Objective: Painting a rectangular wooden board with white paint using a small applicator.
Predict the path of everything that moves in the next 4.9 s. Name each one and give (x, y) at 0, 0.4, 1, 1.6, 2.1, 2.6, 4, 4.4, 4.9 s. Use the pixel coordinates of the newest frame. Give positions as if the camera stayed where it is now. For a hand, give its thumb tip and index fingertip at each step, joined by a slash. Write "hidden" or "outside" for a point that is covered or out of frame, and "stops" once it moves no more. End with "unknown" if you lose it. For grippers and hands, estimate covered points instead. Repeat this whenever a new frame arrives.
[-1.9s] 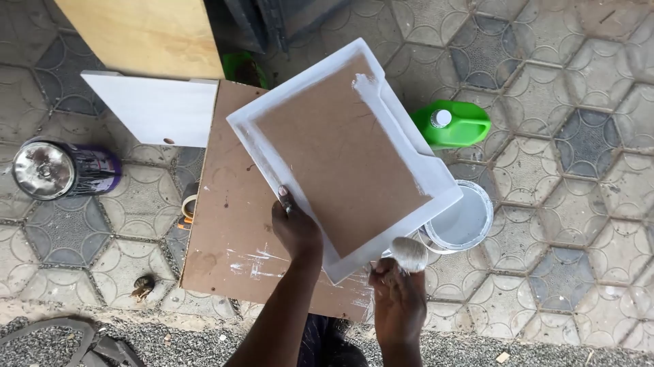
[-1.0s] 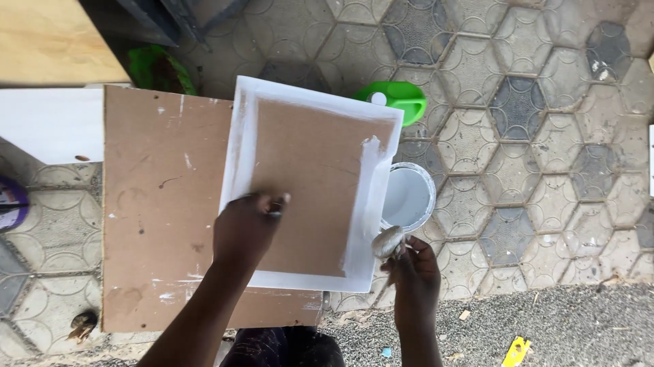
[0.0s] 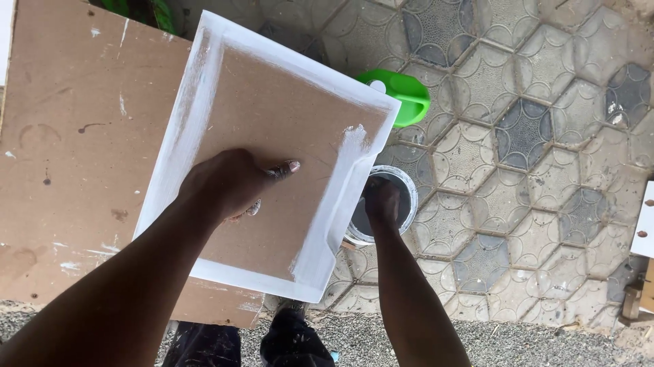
partly white-painted notched wooden board: (266, 161) (262, 161) (262, 158) (254, 163) (243, 171) (240, 169) (232, 161) (238, 160) (239, 156)
small round cloth paint applicator: (370, 189) (370, 198) (362, 213) (381, 222) (291, 238) (363, 119) (309, 244) (327, 224) (327, 196)
left hand: (296, 163)/(258, 206) (295, 159)/(258, 199) (294, 157)/(258, 196) (290, 160)/(258, 196) (263, 178)/(255, 199) (241, 181)/(222, 208) (242, 175)/(206, 209) (233, 176)/(217, 192) (239, 174)/(219, 199)
right hand: (371, 185)/(362, 189) (380, 193)/(373, 192) (365, 204)/(366, 203) (391, 223)/(376, 217) (295, 247)/(288, 241) (367, 118)/(368, 114) (325, 254)/(305, 244) (334, 241)/(329, 238) (346, 213)/(341, 204)

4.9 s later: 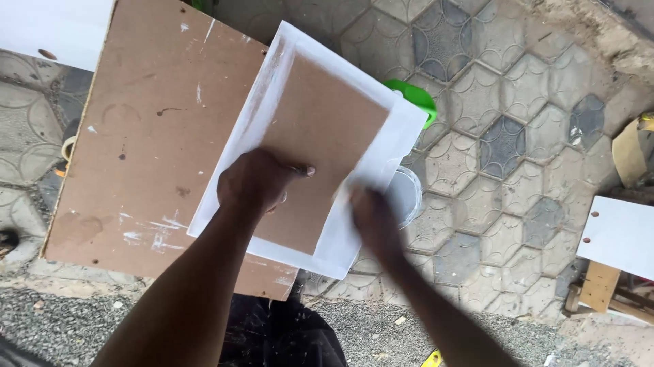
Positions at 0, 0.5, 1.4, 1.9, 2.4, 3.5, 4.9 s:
partly white-painted notched wooden board: (309, 154) (309, 155) (312, 157) (315, 160) (321, 162) (321, 169) (331, 173)
small round cloth paint applicator: (347, 193) (321, 238) (368, 156) (390, 204) (373, 230) (362, 224) (368, 191)
left hand: (308, 169)/(286, 188) (305, 169)/(287, 192) (307, 154)/(280, 204) (305, 162)/(280, 202) (295, 185)/(287, 207) (310, 153)/(308, 184) (335, 142)/(319, 185)
right hand: (363, 209)/(360, 201) (325, 251)/(326, 253) (369, 164)/(367, 159) (399, 200)/(396, 200) (371, 236)/(369, 227) (365, 222)/(362, 216) (378, 193)/(370, 185)

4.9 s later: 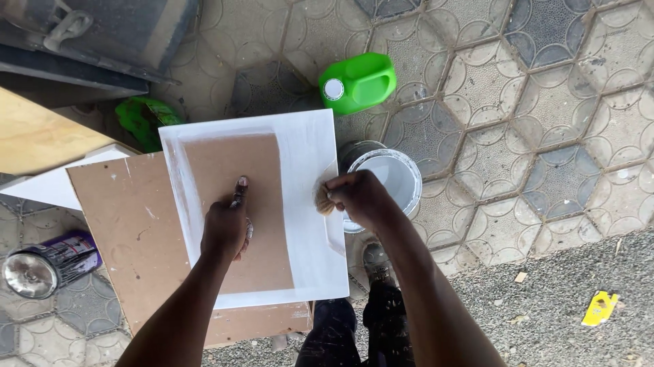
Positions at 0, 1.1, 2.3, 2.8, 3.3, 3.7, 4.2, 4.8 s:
partly white-painted notched wooden board: (260, 212) (267, 210) (244, 206) (240, 206) (242, 204) (245, 202) (236, 207) (227, 220)
small round cloth paint applicator: (325, 198) (370, 166) (375, 177) (375, 190) (372, 203) (367, 202) (366, 212) (325, 200)
left hand: (246, 185)/(254, 228) (248, 179)/(255, 233) (243, 186)/(248, 237) (241, 185)/(247, 237) (238, 190)/(245, 234) (239, 195)/(248, 229) (236, 188)/(244, 234) (231, 191)/(242, 231)
right hand: (333, 195)/(328, 188) (377, 164)/(375, 166) (376, 173)/(370, 176) (383, 183)/(383, 184) (378, 193)/(379, 194) (368, 194)/(365, 197) (377, 209)/(365, 194) (333, 198)/(320, 197)

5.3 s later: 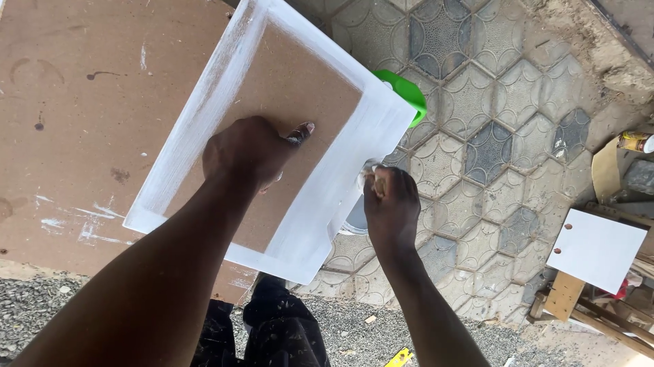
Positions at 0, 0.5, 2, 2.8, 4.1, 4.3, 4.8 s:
partly white-painted notched wooden board: (272, 143) (275, 146) (312, 157) stops
small round cloth paint applicator: (371, 177) (406, 179) (364, 194) (330, 222) (388, 176) (354, 209) (351, 232)
left hand: (309, 124)/(280, 168) (312, 125)/(283, 169) (324, 130)/(297, 179) (326, 128)/(298, 170) (323, 132)/(292, 179) stops
right hand: (375, 176)/(377, 173) (414, 179)/(430, 170) (365, 197)/(364, 193) (344, 224)/(331, 214) (390, 178)/(391, 168) (352, 215)/(345, 213) (362, 238)/(360, 226)

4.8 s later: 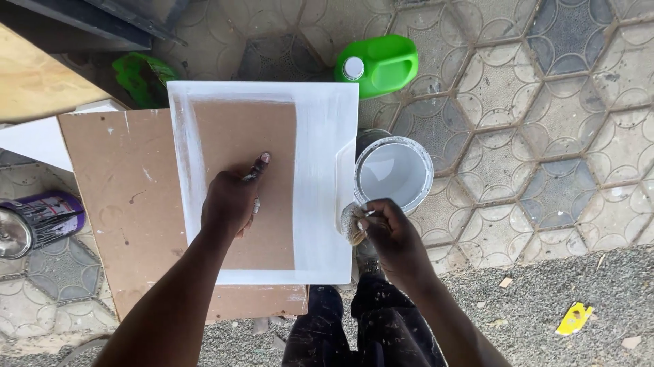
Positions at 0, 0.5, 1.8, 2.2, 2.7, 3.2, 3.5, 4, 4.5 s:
partly white-painted notched wooden board: (268, 186) (259, 181) (247, 185) (245, 185) (241, 195) (230, 215) (226, 215) stops
small round cloth paint applicator: (354, 222) (385, 177) (380, 191) (383, 191) (397, 185) (295, 215) (280, 200) (301, 191) (299, 251)
left hand: (264, 157)/(262, 206) (261, 160)/(256, 215) (251, 152)/(254, 206) (248, 151)/(253, 204) (250, 172)/(256, 205) (205, 243)/(218, 269) (200, 232)/(222, 263) (193, 234)/(217, 263) (198, 240)/(215, 259)
right hand: (364, 224)/(363, 212) (384, 172)/(383, 165) (382, 182)/(379, 179) (378, 179)/(383, 183) (408, 189)/(405, 192) (296, 214)/(297, 200) (274, 197)/(277, 191) (305, 195)/(307, 197) (303, 256)/(300, 251)

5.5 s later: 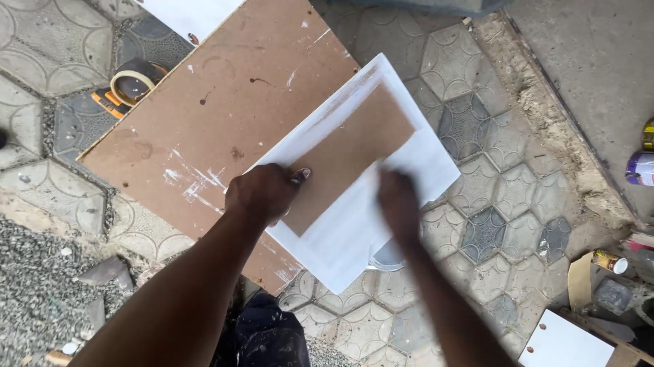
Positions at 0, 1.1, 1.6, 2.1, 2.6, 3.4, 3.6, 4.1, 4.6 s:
partly white-painted notched wooden board: (350, 175) (350, 176) (353, 177) (350, 176) (355, 187) (339, 174) (335, 178) (342, 171) (330, 151)
small round cloth paint applicator: (381, 170) (406, 126) (444, 101) (406, 114) (296, 262) (308, 158) (366, 102) (416, 42) (392, 18)
left hand: (305, 171)/(289, 198) (297, 177)/(287, 195) (304, 171)/(285, 194) (298, 170)/(283, 205) (294, 178)/(292, 196) (265, 212)/(223, 193) (244, 203)/(215, 191) (231, 185)/(239, 219) (224, 181)/(233, 211)
right hand: (388, 186)/(384, 181) (414, 120)/(412, 121) (454, 94)/(459, 92) (417, 110)/(416, 106) (302, 264)/(302, 252) (322, 169)/(325, 148) (370, 115)/(383, 123) (426, 52)/(438, 42) (398, 28)/(410, 22)

